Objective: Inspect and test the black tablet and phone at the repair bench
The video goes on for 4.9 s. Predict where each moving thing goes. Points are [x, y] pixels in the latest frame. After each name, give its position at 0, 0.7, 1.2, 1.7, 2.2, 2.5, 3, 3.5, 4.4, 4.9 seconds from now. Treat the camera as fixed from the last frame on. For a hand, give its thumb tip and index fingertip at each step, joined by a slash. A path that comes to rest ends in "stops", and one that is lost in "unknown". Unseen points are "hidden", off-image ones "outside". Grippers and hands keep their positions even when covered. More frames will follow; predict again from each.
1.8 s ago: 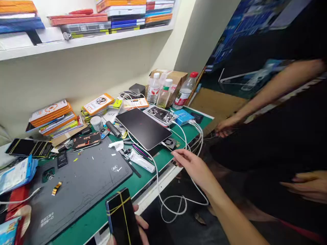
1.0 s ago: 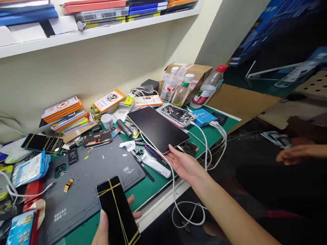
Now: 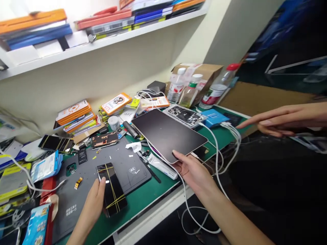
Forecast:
black tablet: [168, 134] [180, 131] [150, 244] outside outside [150, 240] [144, 221] [134, 218] [136, 222] [140, 216]
black phone wrapped in yellow rubber bands: [112, 189] [111, 188] [99, 188] [99, 188] hidden hidden hidden hidden hidden hidden
left hand: [105, 177]/[105, 188] [98, 185]/[101, 180] [105, 167]/[142, 152] [50, 230]/[103, 196] [51, 239]/[80, 218] [54, 204]/[76, 194] [72, 179]/[82, 175] [72, 176]/[81, 172] [72, 176]/[82, 171] [75, 172]/[84, 168]
right hand: [172, 151]/[174, 148] [205, 163]/[204, 152] unknown

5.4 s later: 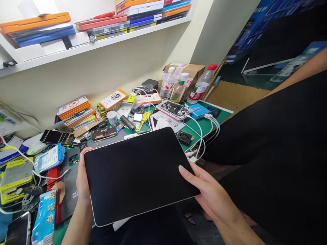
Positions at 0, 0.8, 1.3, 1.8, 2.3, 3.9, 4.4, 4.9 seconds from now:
black tablet: [139, 176] [142, 174] [147, 179] [139, 176] [140, 173] [141, 174] [148, 159] [154, 135]
left hand: [87, 151]/[92, 149] [87, 150]/[93, 149] [84, 157]/[92, 155] [88, 153]/[93, 152] [89, 150]/[95, 149] [87, 151]/[96, 142] [107, 160]/[116, 158] [114, 206]/[121, 215]

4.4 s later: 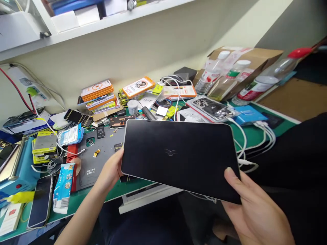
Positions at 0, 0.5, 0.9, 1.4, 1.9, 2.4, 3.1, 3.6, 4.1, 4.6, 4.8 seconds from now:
black tablet: [178, 157] [187, 132] [175, 128] [172, 127] [175, 129] stops
black phone wrapped in yellow rubber bands: [120, 150] [120, 150] [120, 150] [120, 150] [120, 150] [123, 152] [135, 164] [131, 164] [127, 166] [129, 168] [129, 162]
left hand: [125, 147]/[133, 146] [125, 191]/[130, 199] unknown
right hand: [216, 167]/[215, 157] [210, 146]/[212, 140] [197, 142]/[198, 136] [187, 147]/[187, 143] [205, 156]/[199, 149] [174, 166]/[173, 162] [141, 175]/[145, 141] [132, 179]/[139, 145] [132, 176]/[139, 147] [139, 157]/[140, 150] [130, 178]/[136, 147]

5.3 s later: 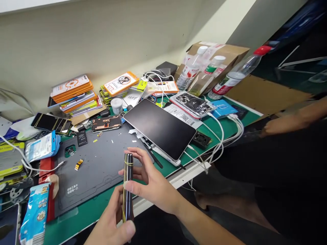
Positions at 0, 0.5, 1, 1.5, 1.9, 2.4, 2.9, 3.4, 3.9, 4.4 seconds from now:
black phone wrapped in yellow rubber bands: [128, 191] [131, 191] [133, 192] [130, 188] [129, 188] [129, 189] [127, 180] [127, 178] [132, 179] [135, 180]
left hand: [127, 214]/[132, 187] [116, 181]/[155, 194] [147, 231]/[125, 170] [137, 219]/[120, 170] [135, 214]/[121, 169] [133, 217]/[121, 171] [130, 208]/[115, 170] [123, 202]/[112, 173] [117, 204]/[100, 178] [114, 205]/[101, 182]
right hand: [126, 184]/[127, 152] [142, 166]/[130, 149] [127, 207]/[125, 152] [123, 199]/[126, 155] [123, 189]/[127, 154] [123, 191]/[126, 154] [136, 175]/[127, 156] [137, 180]/[132, 159] [151, 185]/[145, 166] [153, 186]/[150, 168]

